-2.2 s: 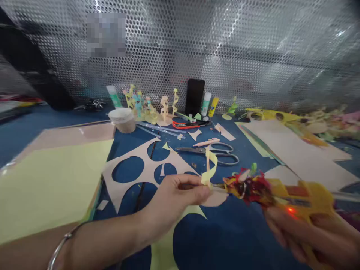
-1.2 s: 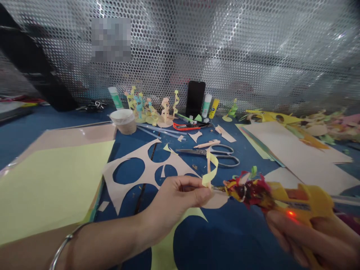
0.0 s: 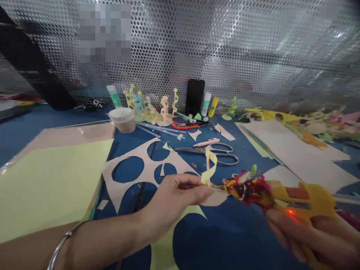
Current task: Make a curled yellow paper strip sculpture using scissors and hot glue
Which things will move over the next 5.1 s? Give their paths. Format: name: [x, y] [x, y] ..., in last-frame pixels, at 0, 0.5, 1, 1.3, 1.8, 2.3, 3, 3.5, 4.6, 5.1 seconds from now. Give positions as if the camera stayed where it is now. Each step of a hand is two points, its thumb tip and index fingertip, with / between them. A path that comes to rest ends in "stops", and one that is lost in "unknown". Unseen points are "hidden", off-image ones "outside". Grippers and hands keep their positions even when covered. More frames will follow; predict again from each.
yellow hot glue gun: [290, 199] [301, 206] [273, 198] [260, 195] [255, 184] stops
curled yellow paper strip sculpture on round base: [210, 179] [209, 178] [209, 178] [213, 184] [224, 199] stops
left hand: [215, 188]/[210, 194] [214, 188]/[211, 193] [215, 188]/[211, 191] [220, 196]/[216, 199] [227, 210]/[222, 212] [226, 207]/[221, 207] [226, 210]/[222, 209] [224, 209]/[219, 207] [223, 209]/[215, 206] [224, 209]/[216, 206]
right hand: [260, 209]/[280, 247] [272, 214]/[262, 223] unknown

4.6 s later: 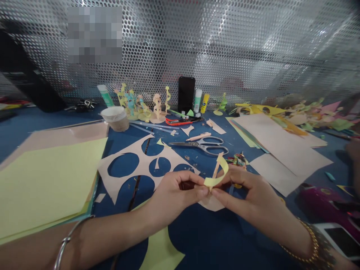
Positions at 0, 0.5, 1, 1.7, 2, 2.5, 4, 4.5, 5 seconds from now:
curled yellow paper strip sculpture on round base: [214, 183] [214, 184] [213, 184] [214, 184] [214, 184] [214, 184] [218, 182] [220, 184] [221, 182]
left hand: [212, 191]/[205, 190] [213, 192]/[205, 190] [212, 191]/[206, 190] [212, 193]/[205, 190] [212, 192]/[205, 190] [213, 193]/[206, 190] [203, 190]/[210, 184] [203, 197]/[213, 193] [200, 190]/[214, 183]
right hand: [214, 189]/[212, 192] [214, 188]/[215, 193] [214, 189]/[213, 194] [215, 188]/[214, 194] [214, 190]/[215, 195] [214, 190]/[213, 194] [219, 183]/[216, 179] [219, 182]/[216, 177] [241, 171]/[237, 156]

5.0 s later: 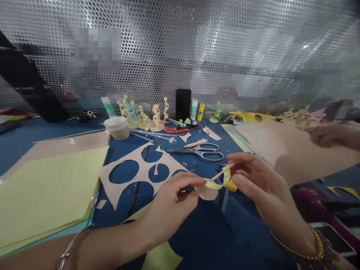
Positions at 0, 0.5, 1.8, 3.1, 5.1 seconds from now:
curled yellow paper strip sculpture on round base: [215, 184] [216, 193] [208, 196] [207, 200] [199, 186]
left hand: [196, 193]/[209, 186] [195, 179]/[205, 177] [208, 193]/[210, 193] [210, 197]/[209, 198] [202, 183]/[202, 184]
right hand: [231, 174]/[228, 160] [228, 176]/[225, 173] [212, 188]/[209, 191] [210, 191]/[208, 194] unknown

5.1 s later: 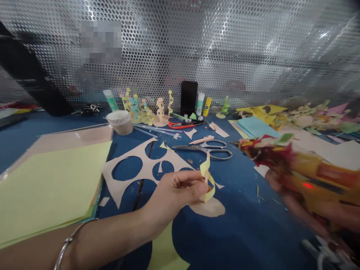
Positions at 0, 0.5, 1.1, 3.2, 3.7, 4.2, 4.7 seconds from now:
yellow hot glue gun: hidden [287, 186] [286, 186] [259, 171] [241, 170] stops
curled yellow paper strip sculpture on round base: [208, 187] [207, 185] [207, 185] [208, 186] [215, 197] [217, 198] [218, 199]
left hand: [211, 185]/[211, 185] [210, 183]/[210, 186] [211, 183]/[211, 187] [210, 183]/[212, 186] [219, 194]/[221, 199] [221, 197]/[217, 193] [223, 199]/[214, 197]

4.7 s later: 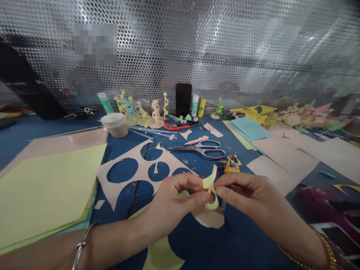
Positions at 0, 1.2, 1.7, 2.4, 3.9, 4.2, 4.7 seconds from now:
curled yellow paper strip sculpture on round base: [210, 197] [211, 200] [212, 202] [210, 197] [203, 186] [206, 190] [202, 186]
left hand: [214, 196]/[207, 195] [215, 200]/[208, 197] [215, 201]/[208, 200] [214, 194]/[206, 194] [207, 183]/[208, 180] [210, 187]/[210, 185] [206, 183]/[201, 179]
right hand: [214, 190]/[211, 193] [214, 191]/[211, 195] [213, 193]/[211, 198] [218, 188]/[207, 192] [220, 183]/[219, 195] [210, 193]/[214, 192] [209, 190]/[208, 181]

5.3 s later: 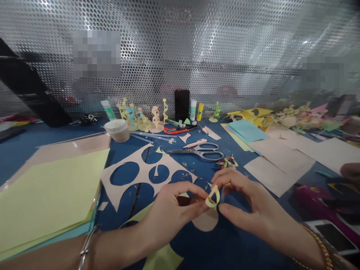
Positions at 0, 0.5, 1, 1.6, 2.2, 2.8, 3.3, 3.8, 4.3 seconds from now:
curled yellow paper strip sculpture on round base: [210, 205] [208, 201] [211, 192] [212, 190] [208, 189] [206, 193] [211, 201] [213, 202] [202, 188]
left hand: [213, 205]/[209, 201] [209, 200]/[208, 198] [204, 192]/[203, 188] [208, 198]/[202, 175] [206, 191]/[210, 180] [206, 191]/[208, 191] [212, 200]/[214, 202] [214, 201]/[217, 206] [204, 186]/[205, 186]
right hand: [221, 205]/[215, 194] [213, 199]/[209, 191] [207, 197]/[206, 188] [210, 188]/[208, 188] [207, 192]/[207, 186] [209, 195]/[210, 185] [205, 191]/[208, 194] [207, 190]/[206, 195] [212, 185]/[205, 181]

